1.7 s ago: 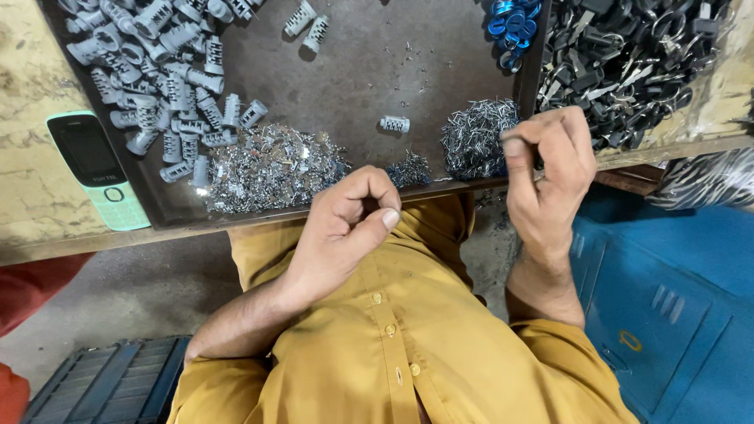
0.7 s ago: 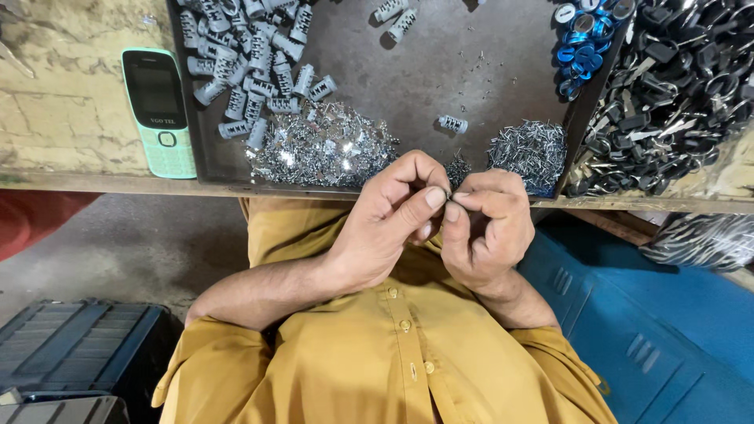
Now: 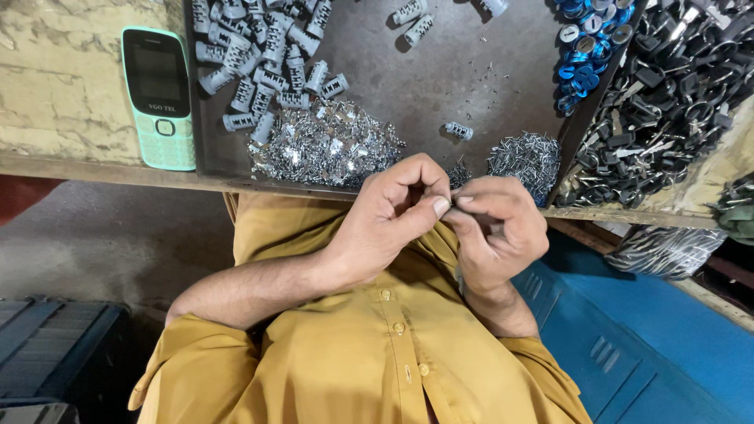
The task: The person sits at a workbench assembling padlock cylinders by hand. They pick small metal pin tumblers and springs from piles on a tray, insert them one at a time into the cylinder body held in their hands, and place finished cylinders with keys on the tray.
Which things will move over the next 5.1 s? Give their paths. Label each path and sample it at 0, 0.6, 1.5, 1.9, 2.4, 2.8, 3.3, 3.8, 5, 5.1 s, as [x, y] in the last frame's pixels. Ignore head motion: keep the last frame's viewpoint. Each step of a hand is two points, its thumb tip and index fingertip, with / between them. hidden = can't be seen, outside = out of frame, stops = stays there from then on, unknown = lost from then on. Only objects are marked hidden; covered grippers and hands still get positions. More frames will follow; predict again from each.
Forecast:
grey slotted lock cylinder: [459, 131] [493, 133] [446, 214] [436, 210] [438, 197] [438, 196] [437, 195] [414, 198] hidden hidden
round blue lock cap: hidden hidden hidden hidden hidden hidden [443, 194] [417, 199] [422, 188] [422, 189]
left hand: [444, 205]/[437, 204] [411, 193]/[404, 196] [436, 215]/[422, 210] [435, 207]/[414, 203] [432, 210]/[437, 198] [401, 192]/[404, 183] [432, 212]/[432, 202] [422, 210]/[420, 150] [433, 198]/[433, 180] [433, 197]/[432, 181]
right hand: [444, 203]/[467, 199] [486, 143]/[501, 112] [450, 207]/[453, 194] [442, 205]/[448, 194] [425, 210]/[451, 189] [581, 62]/[576, 40] [445, 205]/[453, 176] [413, 242]/[429, 193] [583, 142]/[598, 115] [582, 141]/[605, 121]

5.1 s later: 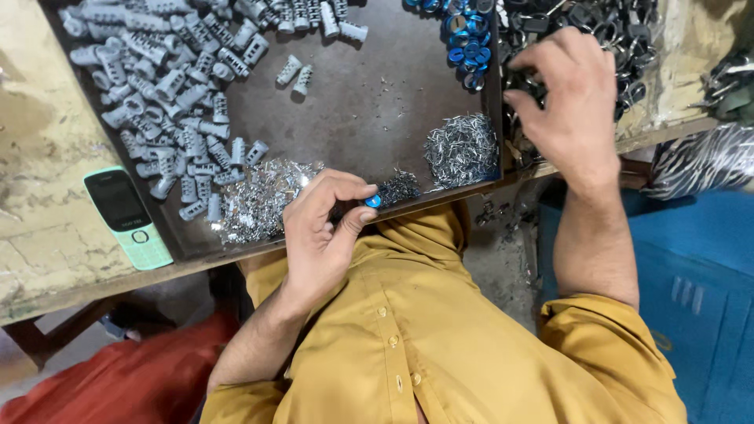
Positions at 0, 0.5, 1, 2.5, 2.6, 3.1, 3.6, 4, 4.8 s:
grey slotted lock cylinder: hidden hidden hidden [292, 127] [272, 121] [273, 108] stops
round blue lock cap: [372, 201] [374, 198] [370, 200] [304, 127] [285, 121] [288, 106] stops
pair of black-headed keys on a ring: hidden [527, 112] [596, 163] [339, 131] [335, 127] [313, 104] stops
left hand: [376, 207]/[369, 193] [376, 202]/[371, 189] [367, 206]/[366, 189] [252, 200]/[233, 194] [249, 202]/[232, 196] [250, 211]/[236, 205] [288, 222]/[276, 214] [323, 233]/[314, 223] [338, 222]/[333, 216]
right hand: [515, 97]/[522, 72] [539, 129]/[551, 110] [579, 144]/[590, 134] [319, 142]/[300, 119] [308, 144]/[282, 122] [314, 201]/[297, 195] [326, 192]/[311, 187] [343, 222]/[335, 215] [444, 104]/[437, 88]

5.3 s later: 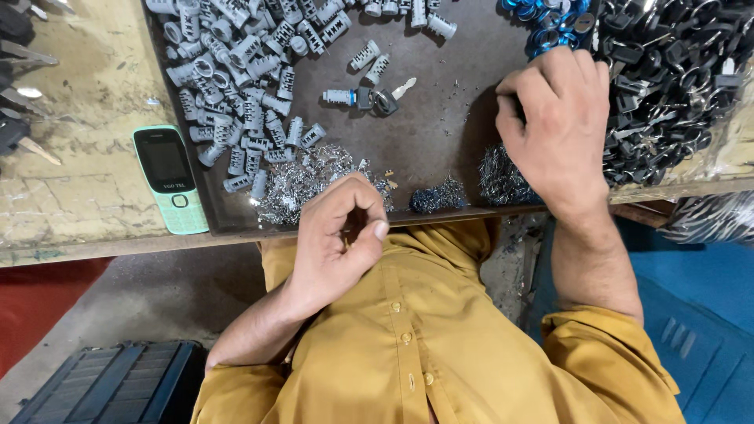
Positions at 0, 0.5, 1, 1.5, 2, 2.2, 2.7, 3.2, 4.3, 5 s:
left hand: [382, 227]/[370, 223] [425, 219]/[419, 218] [429, 226]/[423, 224] [419, 221]/[412, 220] [417, 224]/[408, 224] [437, 226]/[434, 228] [433, 221]/[434, 226] [429, 219]/[428, 219] [386, 206]/[379, 208] [406, 226]/[403, 226]
right hand: [506, 104]/[508, 97] [446, 220]/[446, 214] [446, 224]/[448, 215] [519, 189]/[526, 160] [543, 178]/[554, 179] [492, 226]/[503, 219] [447, 222]/[461, 216] [436, 222]/[453, 218] [448, 134]/[448, 119] [422, 214]/[429, 201]

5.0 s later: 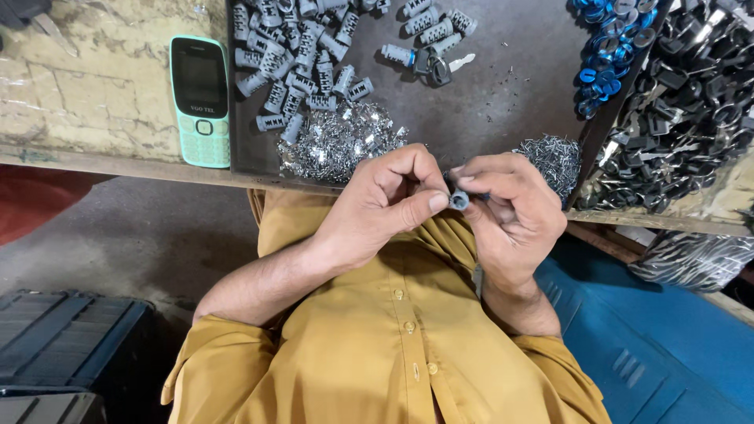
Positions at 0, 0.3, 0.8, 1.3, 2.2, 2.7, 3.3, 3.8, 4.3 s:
grey slotted lock cylinder: [459, 200] [458, 204] [451, 212] [453, 188] [451, 193] [427, 195] [391, 162] [386, 157] [401, 192]
round blue lock cap: hidden hidden hidden hidden [468, 182] [432, 195] [398, 161] [395, 158] [410, 193]
pair of black-headed keys on a ring: [435, 66] [435, 66] [435, 66] [435, 66] [435, 66] [435, 66] [435, 66] [438, 165] [434, 206]
left hand: [442, 199]/[435, 200] [445, 205]/[436, 202] [445, 210]/[424, 206] [444, 201]/[446, 192] [450, 206]/[447, 194] [436, 206]/[429, 154] [400, 171]/[392, 152] [390, 162]/[393, 146] [406, 197]/[417, 174]
right hand: [452, 194]/[467, 180] [458, 194]/[476, 186] [458, 201]/[470, 199] [437, 198]/[464, 189] [473, 195]/[486, 177] [438, 242]/[448, 199] [450, 103]/[474, 63] [448, 180]/[466, 157] [446, 206]/[454, 196]

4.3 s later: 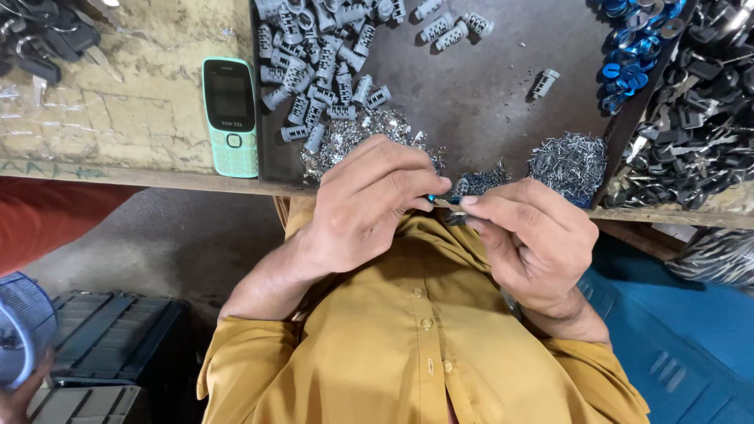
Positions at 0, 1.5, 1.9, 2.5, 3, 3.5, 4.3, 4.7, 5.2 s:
grey slotted lock cylinder: [423, 197] [427, 179] hidden hidden hidden hidden hidden hidden hidden
round blue lock cap: [431, 198] [442, 180] hidden hidden hidden hidden hidden hidden hidden
pair of black-headed keys on a ring: [456, 210] [457, 180] hidden hidden hidden hidden hidden hidden hidden
left hand: [428, 201]/[438, 179] [441, 190]/[445, 164] [425, 183]/[414, 140] [382, 173]/[381, 164] [384, 175]/[382, 164] [403, 186]/[398, 170] [422, 204]/[418, 192] [436, 225]/[433, 221] [442, 206]/[435, 200]
right hand: [468, 210]/[476, 200] [454, 207]/[464, 159] [694, 84]/[728, 44] [417, 173]/[408, 164] [428, 170]/[420, 157] [441, 172]/[434, 128] [444, 206]/[441, 198] [442, 230]/[456, 221] [468, 187]/[491, 161]

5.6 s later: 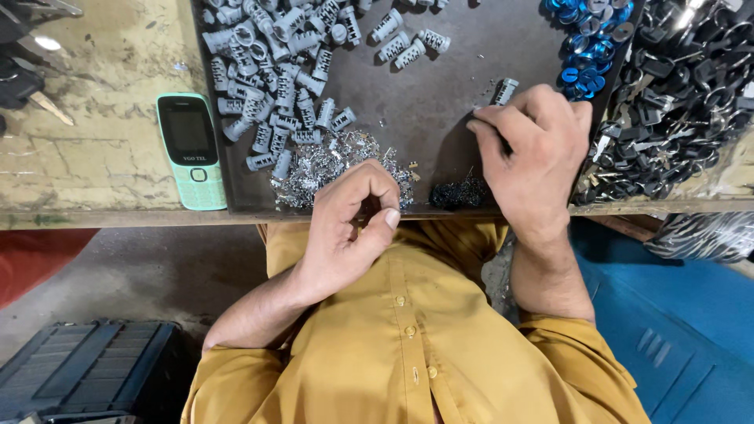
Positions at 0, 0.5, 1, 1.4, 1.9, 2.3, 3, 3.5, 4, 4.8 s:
left hand: [395, 214]/[383, 212] [402, 211]/[392, 207] [398, 208]/[390, 207] [397, 213]/[388, 211] [396, 208]/[388, 208] [394, 207]/[386, 206] [393, 201]/[387, 201] [412, 204]/[408, 203] [452, 205]/[448, 204] [454, 207]/[444, 204]
right hand: [477, 123]/[481, 119] [497, 164]/[490, 164] [509, 173]/[497, 169] [510, 195]/[516, 188] [494, 196]/[508, 188] [504, 114]/[519, 113] [501, 115]/[513, 111] [475, 193]/[474, 189] [472, 204]/[472, 200] [464, 206]/[471, 192]

